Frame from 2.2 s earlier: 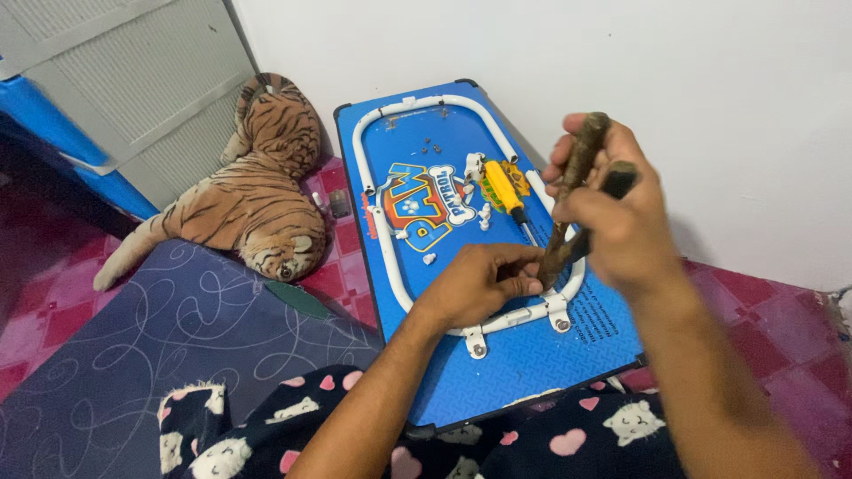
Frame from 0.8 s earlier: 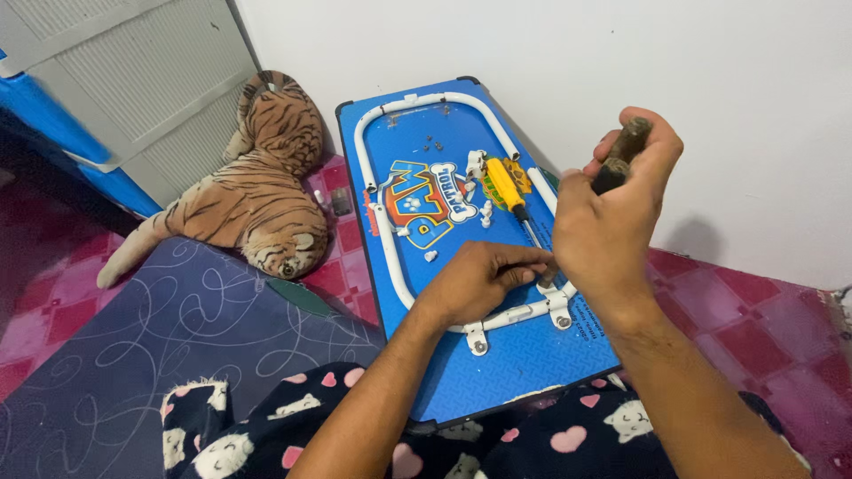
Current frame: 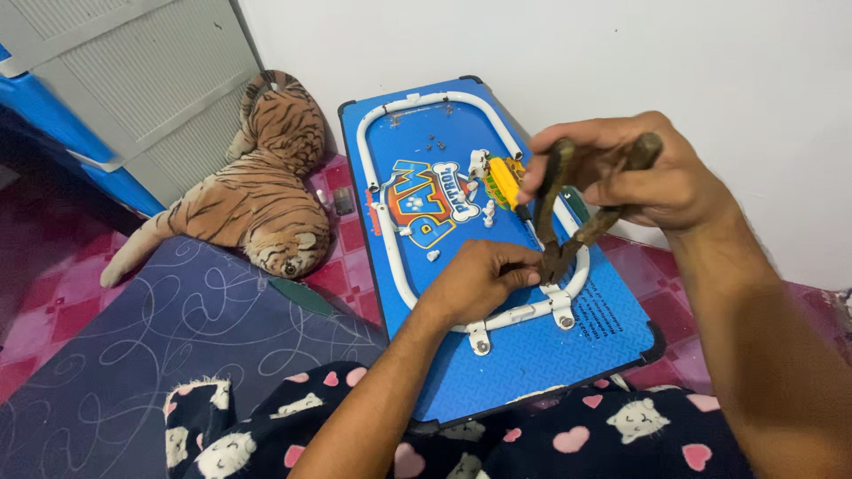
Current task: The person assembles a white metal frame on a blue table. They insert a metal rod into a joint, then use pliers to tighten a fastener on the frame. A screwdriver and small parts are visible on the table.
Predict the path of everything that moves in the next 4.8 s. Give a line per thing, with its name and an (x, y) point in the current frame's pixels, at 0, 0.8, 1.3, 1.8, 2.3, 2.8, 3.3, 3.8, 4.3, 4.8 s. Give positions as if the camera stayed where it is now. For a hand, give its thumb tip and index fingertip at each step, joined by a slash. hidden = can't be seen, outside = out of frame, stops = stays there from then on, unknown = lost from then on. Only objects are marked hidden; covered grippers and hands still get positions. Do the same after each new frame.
rusty metal pliers: (566, 226) (614, 175) (565, 227) (568, 227) (607, 175) (565, 225) (560, 230) (563, 219) (557, 225) (564, 220)
right hand: (600, 200)/(536, 147) (586, 175)/(623, 111) (583, 204)/(546, 109) (589, 190)/(531, 137) (579, 175)/(619, 105) (601, 189)/(539, 112) (584, 188)/(545, 124) (574, 190)/(591, 104) (584, 185)/(512, 124) (591, 183)/(540, 150)

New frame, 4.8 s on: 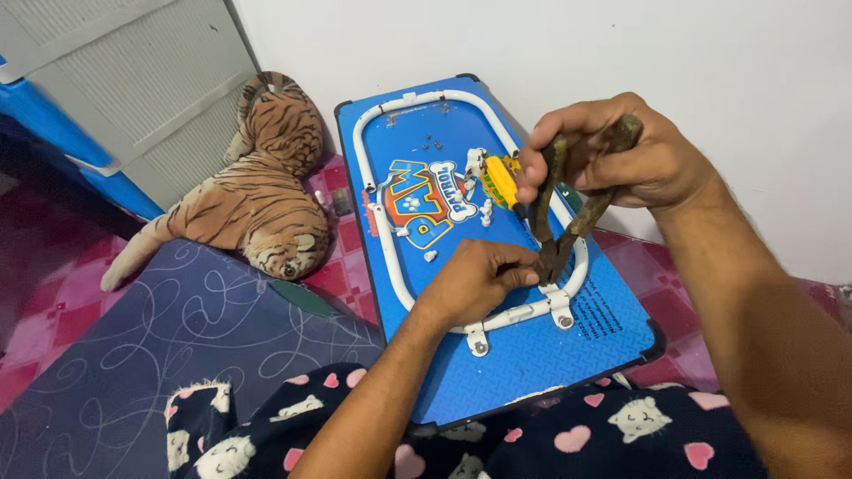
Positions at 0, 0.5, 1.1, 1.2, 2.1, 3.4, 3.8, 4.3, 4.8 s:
rusty metal pliers: (563, 220) (586, 174) (558, 226) (555, 227) (590, 166) (560, 224) (588, 164) (554, 227) (557, 220)
right hand: (590, 181)/(538, 149) (574, 176)/(604, 105) (569, 201)/(506, 129) (572, 195)/(506, 136) (564, 166)/(605, 104) (579, 183)/(527, 142) (574, 169)/(589, 98) (564, 189)/(515, 118) (577, 172)/(526, 136)

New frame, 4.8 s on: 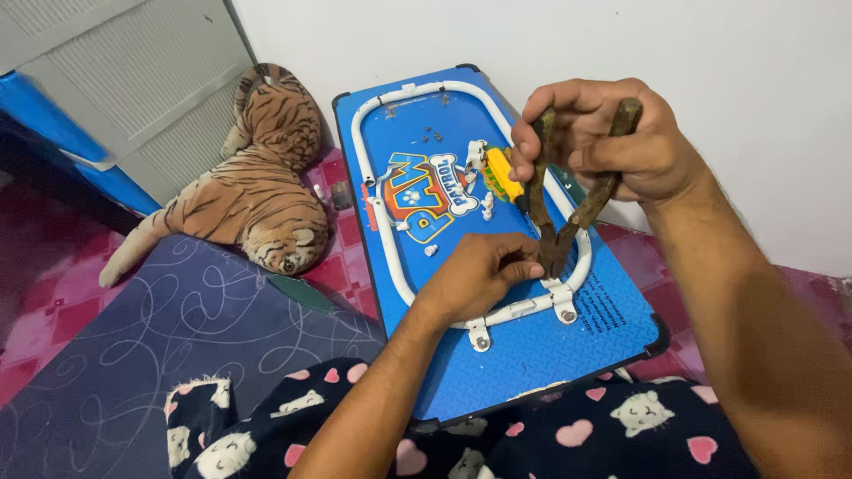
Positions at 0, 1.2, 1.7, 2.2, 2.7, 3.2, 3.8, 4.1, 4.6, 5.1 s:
rusty metal pliers: (562, 216) (564, 214) (563, 223) (578, 169) (566, 223) (562, 219) (558, 222) (563, 234) (565, 225) (557, 211)
right hand: (582, 166)/(530, 128) (583, 167)/(533, 118) (582, 175)/(530, 135) (576, 161)/(585, 95) (574, 178)/(535, 107) (578, 176)/(533, 145) (579, 183)/(522, 164) (609, 205)/(531, 201) (582, 170)/(550, 118) (563, 162)/(555, 93)

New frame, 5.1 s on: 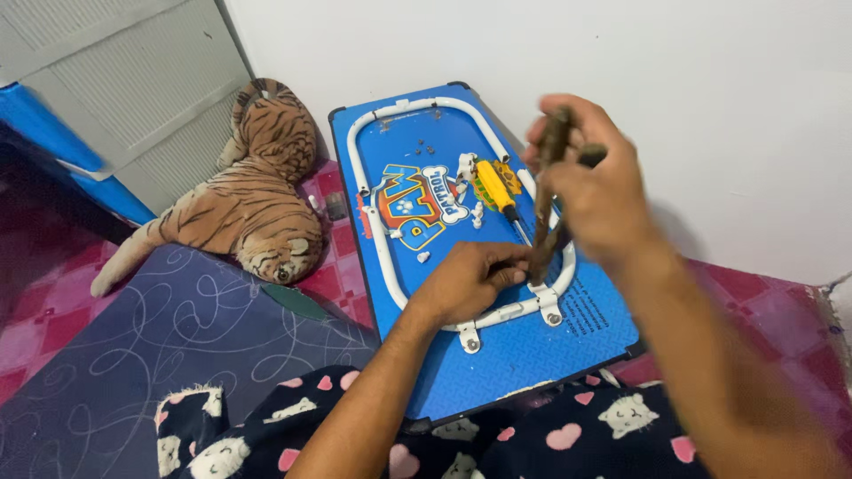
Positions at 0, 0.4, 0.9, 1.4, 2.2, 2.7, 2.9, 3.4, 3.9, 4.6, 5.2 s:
rusty metal pliers: (545, 217) (544, 225) (545, 225) (581, 168) (545, 228) (546, 220) (568, 166) (547, 224) (539, 220) (543, 221) (558, 230)
left hand: (524, 276)/(537, 257) (528, 279)/(529, 267) (527, 276)/(533, 258) (524, 271)/(538, 259) (526, 275)/(531, 258) (524, 276)/(536, 256) (521, 275)/(534, 256) (523, 275)/(534, 254) (526, 271)/(520, 261) (526, 274)/(518, 263) (551, 277)/(532, 228)
right hand: (549, 170)/(541, 107) (562, 188)/(506, 154) (567, 172)/(521, 127) (558, 163)/(583, 112) (595, 196)/(514, 164) (562, 157)/(541, 122) (551, 157)/(552, 120) (576, 176)/(525, 115) (576, 171)/(507, 116) (577, 173)/(511, 135) (600, 189)/(538, 186)

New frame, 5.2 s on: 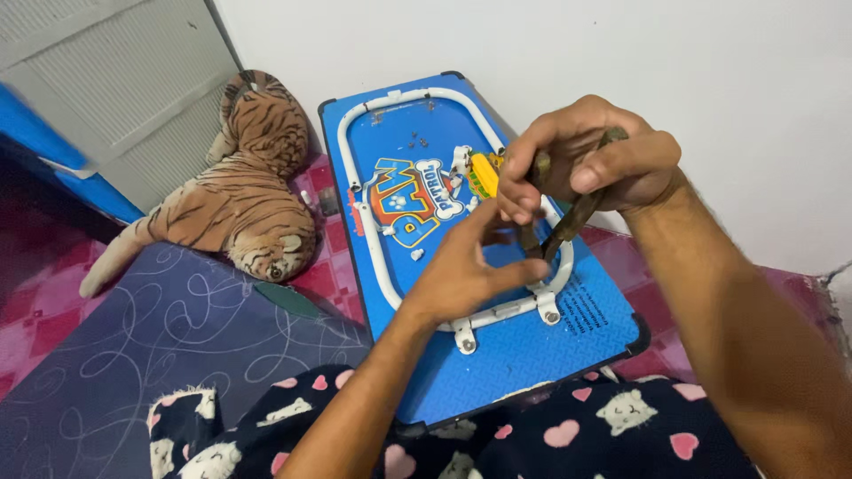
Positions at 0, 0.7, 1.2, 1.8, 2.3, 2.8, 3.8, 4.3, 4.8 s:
rusty metal pliers: (552, 226) (550, 219) (545, 160) (556, 202) (549, 221) (550, 200) (551, 193) (547, 225) (547, 207)
left hand: (545, 275)/(526, 223) (602, 250)/(539, 179) (582, 222)/(553, 181) (589, 243)/(589, 213) (582, 262)/(594, 225) (617, 243)/(538, 156) (571, 211)/(598, 187) (568, 217)/(588, 212) (605, 216)/(565, 166)
right hand: (596, 182)/(530, 180) (556, 157)/(516, 129) (532, 164)/(526, 118) (611, 131)/(552, 108) (552, 155)/(542, 137) (557, 94)/(573, 87) (596, 127)/(543, 95) (546, 135)/(535, 131) (551, 110)/(566, 110)

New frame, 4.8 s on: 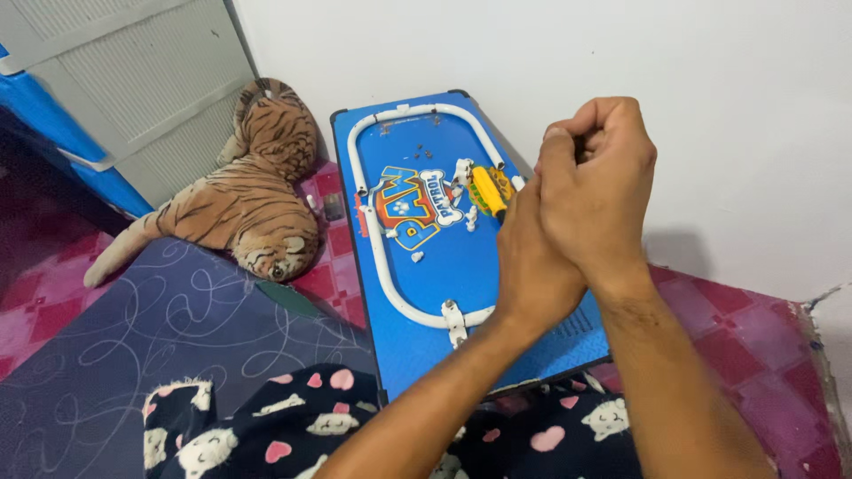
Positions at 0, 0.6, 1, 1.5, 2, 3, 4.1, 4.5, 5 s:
rusty metal pliers: (551, 219) (552, 200) (549, 222) (555, 214) (552, 202) (560, 234) (545, 212) (539, 215) (542, 145)
left hand: (604, 230)/(569, 183) (585, 220)/(588, 210) (582, 219)/(609, 214) (611, 256)/(583, 185) (615, 210)/(561, 160) (596, 222)/(605, 224) (606, 245)/(545, 196) (602, 225)/(530, 195) (597, 210)/(529, 165)
right hand: (559, 130)/(572, 131) (565, 154)/(556, 127) (584, 132)/(534, 132) (570, 128)/(561, 101) (570, 119)/(589, 94) (569, 140)/(544, 131) (584, 176)/(559, 164) (555, 169)/(536, 152) (549, 143)/(538, 121)

